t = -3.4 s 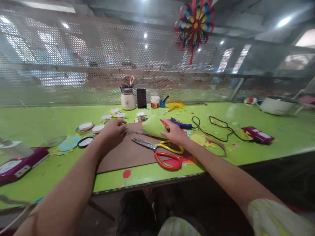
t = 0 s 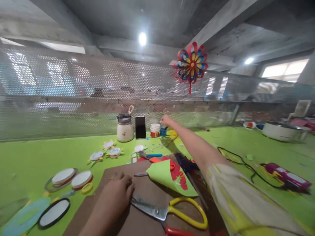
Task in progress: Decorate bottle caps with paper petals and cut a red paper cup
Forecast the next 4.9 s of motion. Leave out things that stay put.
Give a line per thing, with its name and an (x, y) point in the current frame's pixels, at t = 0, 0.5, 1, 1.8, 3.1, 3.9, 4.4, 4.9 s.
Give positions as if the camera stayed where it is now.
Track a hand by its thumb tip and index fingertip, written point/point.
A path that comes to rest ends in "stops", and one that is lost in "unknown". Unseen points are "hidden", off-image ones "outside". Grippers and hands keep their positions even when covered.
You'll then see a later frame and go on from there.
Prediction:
red and white paper cup: hidden hidden hidden (148, 144) (157, 183) (151, 184) (147, 186) (148, 186)
red and white paper cup: hidden hidden hidden (154, 134) (167, 184) (180, 152) (167, 163) (169, 179)
left hand: (134, 183)/(133, 189) (138, 187)/(136, 194) (135, 184)/(136, 192) (139, 181)/(135, 156) (159, 189)/(157, 163) unknown

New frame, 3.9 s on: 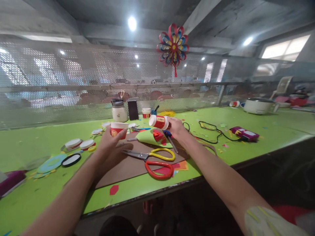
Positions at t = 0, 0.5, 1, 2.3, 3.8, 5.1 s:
red and white paper cup: (128, 132) (124, 131) (127, 135) (121, 133) (114, 126) (127, 135)
red and white paper cup: (159, 122) (145, 127) (144, 134) (157, 123) (146, 136) (149, 138)
right hand: (164, 115)/(162, 115) (151, 121)/(149, 124) (148, 126)/(147, 129) (150, 126)/(156, 120) (146, 138)/(144, 131) (148, 141)/(149, 134)

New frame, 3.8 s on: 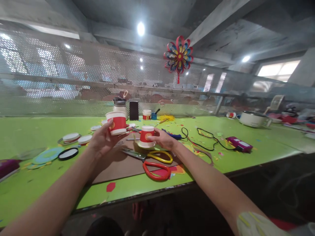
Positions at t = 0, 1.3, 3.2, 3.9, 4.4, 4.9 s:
red and white paper cup: (117, 123) (129, 134) (136, 141) (137, 143) stops
red and white paper cup: (147, 136) (149, 139) (151, 103) (150, 104) (149, 104) (148, 109)
left hand: (116, 121)/(124, 121) (131, 132)/(135, 132) (138, 144)/(138, 137) (139, 147)/(139, 138) stops
right hand: (147, 138)/(145, 131) (148, 142)/(149, 135) (149, 102)/(151, 100) unknown

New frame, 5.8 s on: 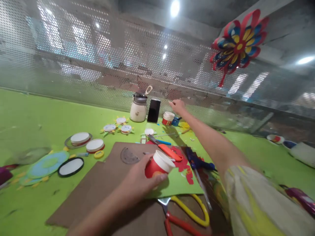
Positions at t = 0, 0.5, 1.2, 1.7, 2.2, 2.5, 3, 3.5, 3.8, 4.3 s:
scissors with red and yellow handles: (165, 204) (168, 204) (182, 234) (203, 176) (190, 191) (190, 194) (192, 190) (193, 195) (192, 194) (195, 200)
red and white paper cup: (159, 167) (152, 157) (141, 149) (153, 175) (144, 164) (152, 159) (149, 151) stops
left hand: (165, 174)/(160, 158) (150, 154)/(159, 155) (141, 148)/(147, 148) (154, 167)/(161, 168) (146, 152)/(146, 151) (145, 151)/(148, 147) (146, 153)/(139, 131) (145, 155)/(140, 131) (143, 153)/(138, 131) (144, 155)/(142, 133)
right hand: (166, 108)/(168, 105) outside/(179, 206) outside/(181, 231) (214, 202)/(202, 176) (193, 215)/(182, 194) (194, 218)/(188, 206) (192, 215)/(185, 191) (198, 224)/(191, 206) (196, 225)/(186, 201) (203, 233)/(186, 207)

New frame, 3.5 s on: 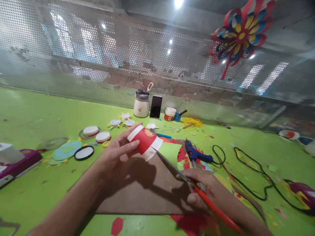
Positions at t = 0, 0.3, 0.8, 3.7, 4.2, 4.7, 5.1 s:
scissors with red and yellow handles: (184, 178) (183, 177) (184, 181) (179, 180) (181, 181) (180, 182) (181, 184)
red and white paper cup: (146, 140) (144, 140) (144, 140) (149, 146) (155, 151) stops
left hand: (140, 141)/(138, 123) (139, 139)/(137, 122) (139, 141)/(139, 124) (146, 147)/(148, 129) (150, 152)/(150, 134) (148, 151)/(150, 133) (147, 151)/(150, 134)
right hand: (183, 197)/(181, 187) (182, 199)/(178, 183) (185, 202)/(177, 187) (179, 199)/(174, 190) (180, 198)/(173, 192) (182, 198)/(170, 187) (182, 198)/(172, 189)

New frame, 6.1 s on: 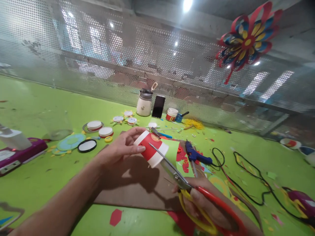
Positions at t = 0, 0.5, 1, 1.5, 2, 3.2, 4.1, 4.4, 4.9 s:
scissors with red and yellow handles: (180, 179) (185, 176) (188, 170) (183, 166) (180, 163) (182, 163) (182, 164) (181, 170) (181, 170)
red and white paper cup: (152, 147) (154, 150) (157, 145) (160, 140) (162, 138) (167, 136) (165, 134) (163, 135) (166, 136)
left hand: (147, 148)/(147, 133) (148, 156)/(154, 137) (153, 155)/(154, 136) (158, 149)/(156, 132) (158, 148)/(156, 131) (168, 145)/(166, 137) (165, 146)/(160, 133) (162, 142)/(156, 130) (163, 146)/(158, 132)
right hand: (191, 192)/(173, 195) (192, 196)/(182, 189) (188, 194)/(187, 173) (182, 185)/(186, 163) (177, 183)/(183, 163) (196, 175)/(182, 156) (192, 177)/(182, 158) (190, 178)/(179, 162) (189, 178)/(178, 164)

